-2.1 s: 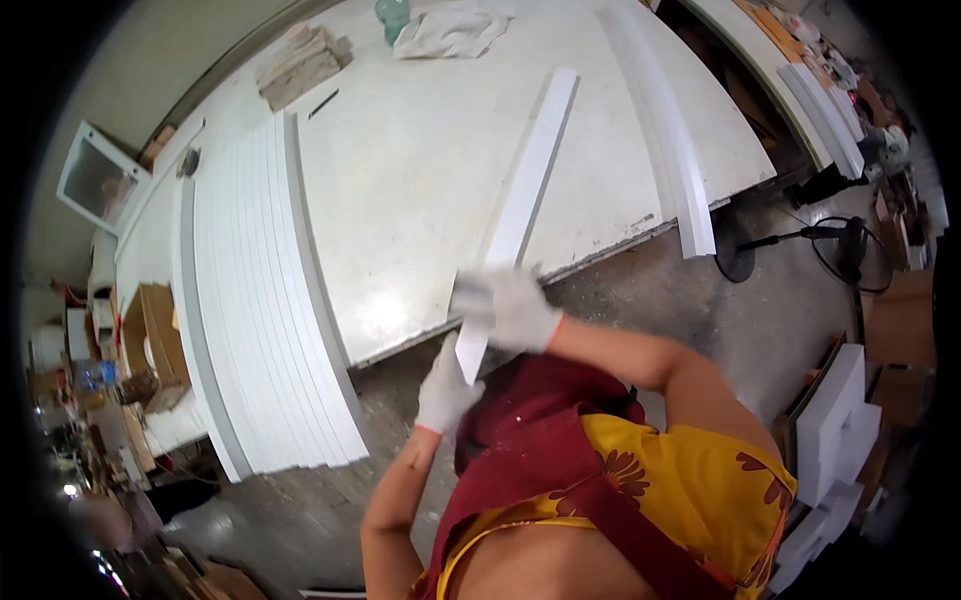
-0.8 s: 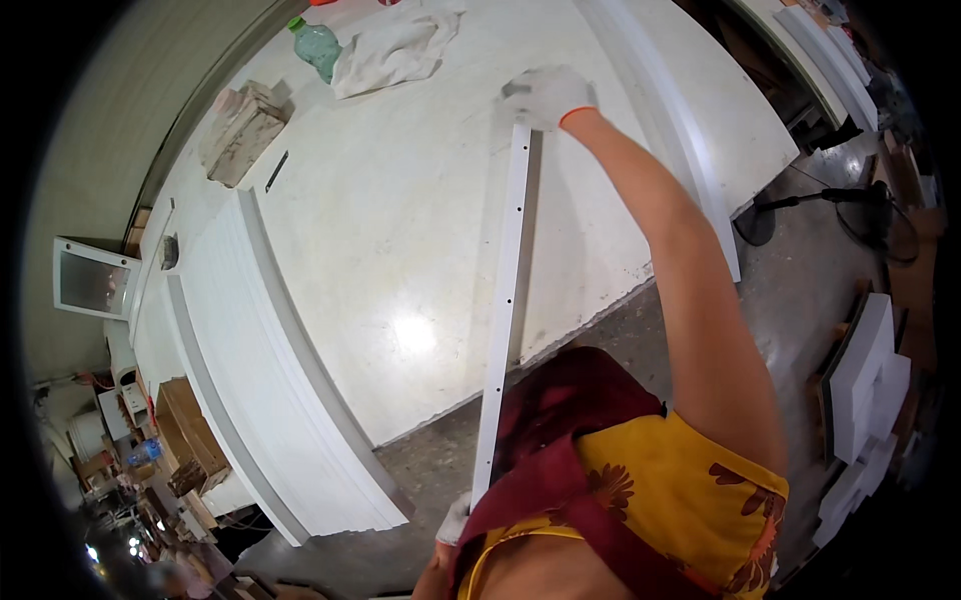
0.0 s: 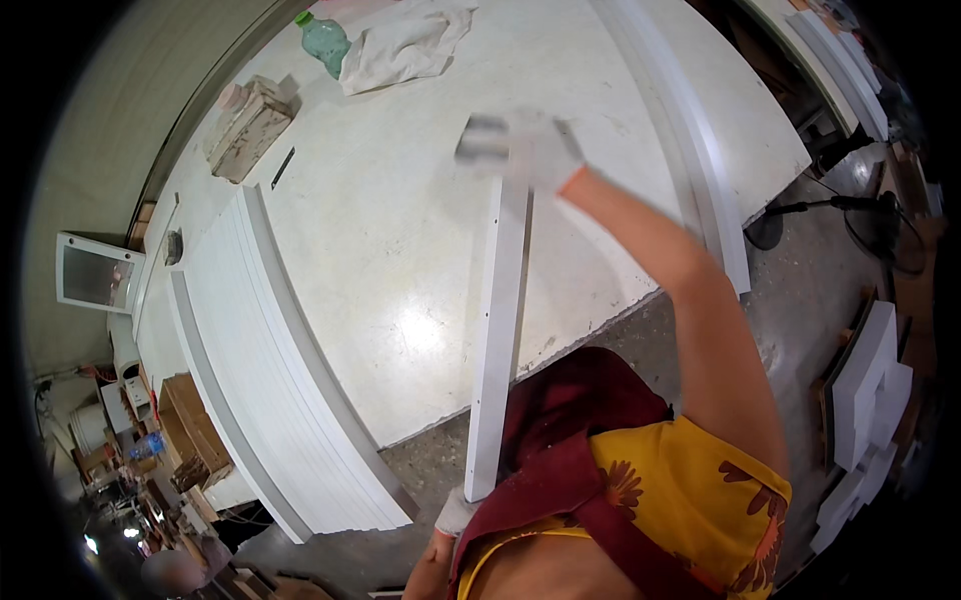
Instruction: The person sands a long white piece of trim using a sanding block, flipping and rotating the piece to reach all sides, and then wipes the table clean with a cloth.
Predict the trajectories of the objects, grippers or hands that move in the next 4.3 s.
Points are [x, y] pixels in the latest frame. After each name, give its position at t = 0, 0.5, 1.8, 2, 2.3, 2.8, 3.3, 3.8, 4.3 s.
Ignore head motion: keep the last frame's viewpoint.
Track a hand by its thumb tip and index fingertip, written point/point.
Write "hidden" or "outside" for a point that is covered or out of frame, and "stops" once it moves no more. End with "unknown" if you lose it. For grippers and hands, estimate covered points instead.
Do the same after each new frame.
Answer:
long white trim piece: [505, 300] [503, 299] [490, 302] [492, 295] [474, 307] [476, 309] [476, 305] [486, 337] [492, 344]
gray sanding block: [480, 141] [482, 413] [470, 92] [460, 370] [456, 300] [446, 269] [438, 127] [428, 169] [447, 280]
left hand: [493, 499]/[494, 486] [495, 493]/[498, 483] [494, 495]/[503, 470] [492, 492]/[504, 468] [471, 487]/[495, 465] [468, 481]/[504, 462] [472, 456]/[516, 461] [468, 438]/[522, 447] [473, 483]/[507, 476]
right hand: [485, 172]/[467, 149] [501, 427]/[488, 417] [471, 121]/[461, 102] [484, 368]/[463, 355] [480, 320]/[457, 312] [465, 289]/[444, 272] [435, 153]/[431, 131] [430, 193]/[425, 171] [456, 311]/[443, 286]

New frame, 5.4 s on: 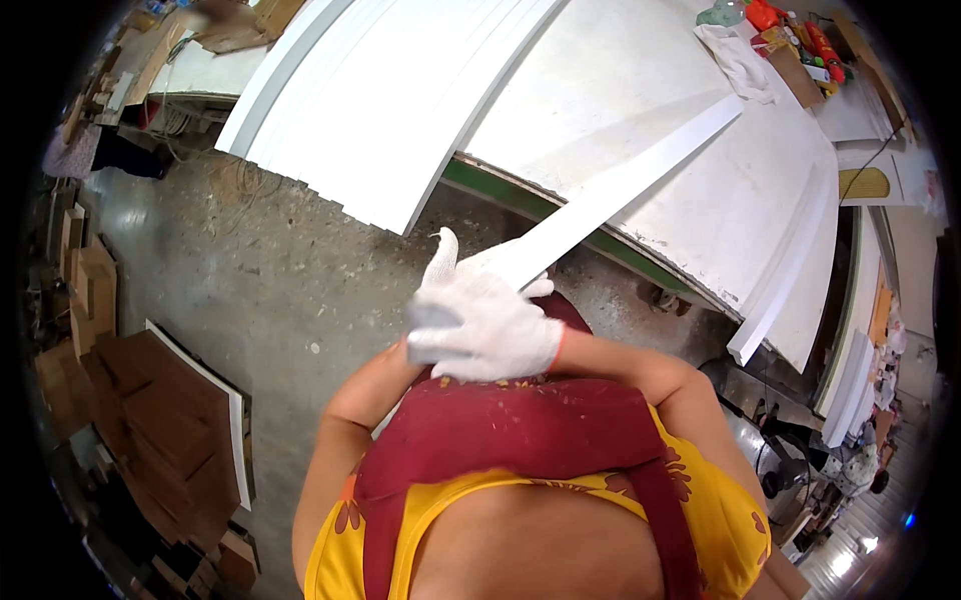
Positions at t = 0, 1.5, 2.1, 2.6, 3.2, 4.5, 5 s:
long white trim piece: [616, 189] [640, 167] [639, 183] [635, 176] [592, 185] [611, 190] [620, 181]
gray sanding block: [432, 318] [690, 135] [632, 179] [477, 272] [717, 107] [680, 146] [465, 241]
left hand: [448, 228]/[523, 246] [468, 240]/[524, 245] [514, 270]/[531, 272] [465, 301]/[475, 293] [418, 336]/[414, 335] [441, 262]/[452, 267] [430, 251]/[474, 245]
right hand: [452, 356]/[426, 327] [680, 139]/[697, 130] [613, 203]/[616, 181] [480, 321]/[473, 297] [706, 111]/[717, 103] [674, 150]/[669, 134] [462, 275]/[462, 250]

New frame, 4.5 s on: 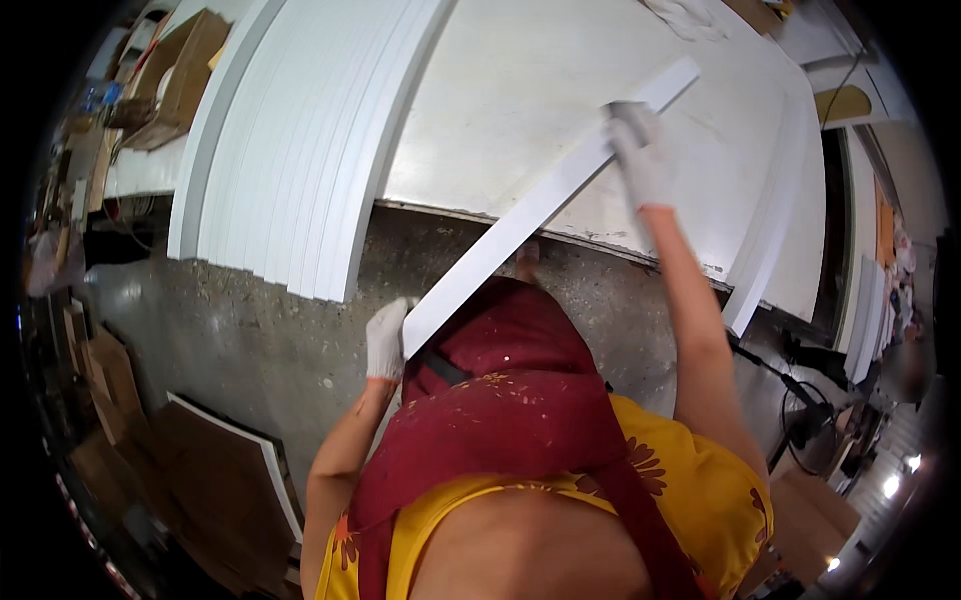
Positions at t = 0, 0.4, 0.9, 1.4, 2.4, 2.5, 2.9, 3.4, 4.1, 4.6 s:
long white trim piece: [560, 183] [564, 175] [566, 169] [568, 167] [573, 170] [564, 183] [571, 160] [535, 192] [527, 202] [513, 205]
gray sanding block: [623, 118] [409, 287] [468, 232] [507, 200] [461, 264] [413, 343] [461, 272] [650, 49] [646, 50] [487, 227]
left hand: [400, 303]/[415, 302] [390, 292]/[429, 277] [396, 281]/[455, 262] [390, 282]/[453, 259] [453, 297]/[465, 274] [458, 295]/[479, 279] [418, 332]/[439, 325] [395, 385]/[401, 396] [402, 383]/[409, 373] [376, 360]/[405, 365]
right hand: [614, 126]/[609, 107] [415, 319]/[407, 297] [464, 272]/[459, 252] [486, 244]/[482, 226] [461, 313]/[456, 291] [431, 387]/[416, 363] [459, 325]/[445, 296] [638, 55]/[645, 46] [631, 57]/[644, 42] [489, 282]/[475, 238]

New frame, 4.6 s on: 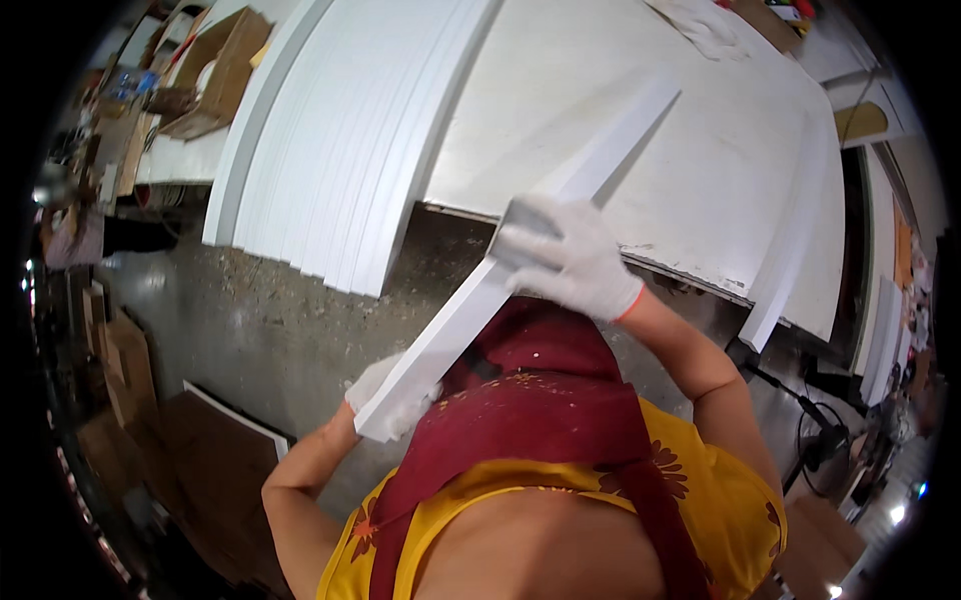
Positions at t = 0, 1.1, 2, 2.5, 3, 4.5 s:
long white trim piece: [544, 214] [517, 224] [517, 226] [517, 223] [512, 227] [530, 210]
gray sanding block: [521, 231] [531, 135] [369, 376] [586, 136] [369, 401] [512, 251]
left hand: [405, 359]/[433, 365] [402, 308]/[463, 329] [411, 308]/[441, 298] [418, 297]/[465, 316] [435, 302]/[463, 270] [427, 394]/[437, 382]
right hand: [521, 283]/[510, 240] [516, 163]/[517, 136] [404, 432]/[371, 407] [568, 163]/[578, 127] [409, 452]/[379, 433] [513, 288]/[508, 269]

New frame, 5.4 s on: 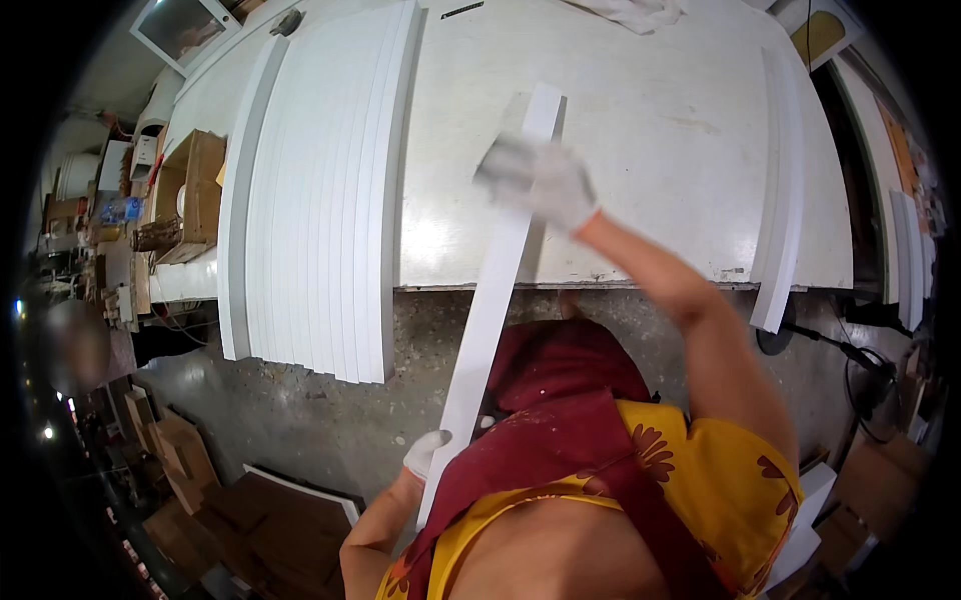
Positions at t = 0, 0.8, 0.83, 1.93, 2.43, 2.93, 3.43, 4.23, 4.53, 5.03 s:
long white trim piece: [499, 270] [509, 267] [506, 265] [235, 217] [233, 208] [236, 217] [247, 189] stops
gray sanding block: [505, 165] [605, 127] [611, 138] [612, 186] [618, 185] [628, 178] [627, 188] [789, 332] [772, 343] [771, 358]
left hand: [447, 426]/[480, 415] [465, 458]/[471, 420] [465, 457]/[470, 414] [268, 308]/[242, 278] [256, 279]/[237, 254] [262, 256]/[222, 255] [262, 243]/[231, 241] [615, 344]/[626, 321] [695, 324]/[692, 317] [745, 311]/[743, 310]
right hand: [500, 201]/[487, 181] [594, 133]/[607, 111] [601, 144]/[617, 122] [599, 206]/[612, 175] [605, 205]/[617, 174] [616, 194]/[626, 163] [611, 207]/[624, 179] [811, 333]/[802, 320] [798, 355]/[787, 330] [790, 365]/[778, 344]

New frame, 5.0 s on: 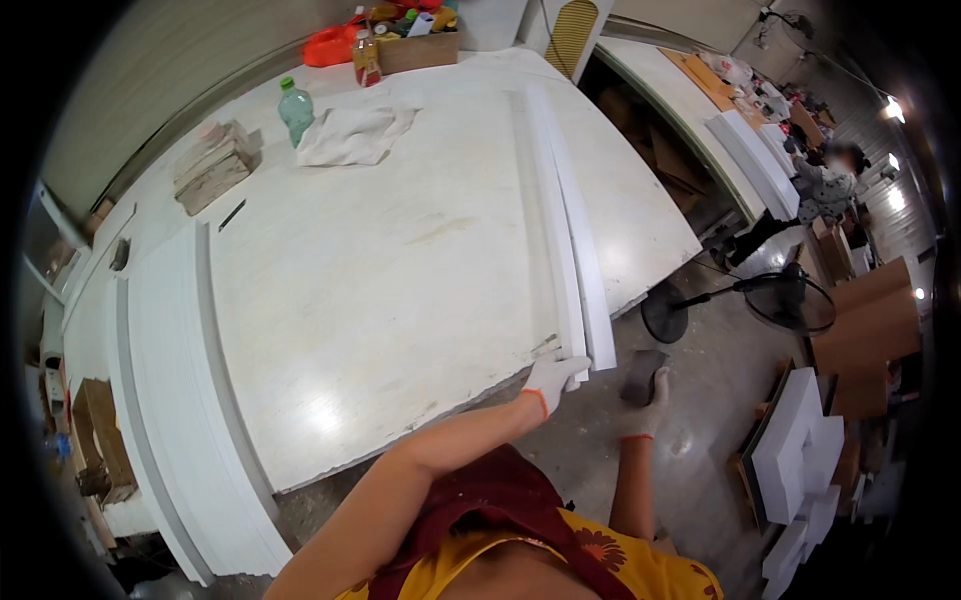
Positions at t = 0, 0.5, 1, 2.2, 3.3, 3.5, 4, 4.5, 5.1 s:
gray sanding block: [643, 376] [564, 346] [363, 505] [392, 294] [366, 422] [364, 426] [384, 318] [359, 429] [360, 524]
long white trim piece: [557, 225] [429, 291] [390, 358] [384, 373] [376, 402] [377, 394] [377, 384] [372, 394] [380, 381]
left hand: [584, 359]/[584, 358] [434, 462]/[446, 422] [390, 566]/[391, 531] [388, 579]/[396, 548] [365, 498]/[384, 492] [373, 497]/[388, 487] [366, 493]/[385, 486] [362, 497]/[380, 483] [363, 485]/[377, 461]
right hand: [664, 370]/[644, 358] [562, 349]/[575, 313] [382, 529]/[359, 516] [390, 319]/[379, 293] [374, 467]/[358, 452] [372, 466]/[359, 442] [375, 345]/[377, 316] [371, 457]/[352, 436] [380, 533]/[358, 522]

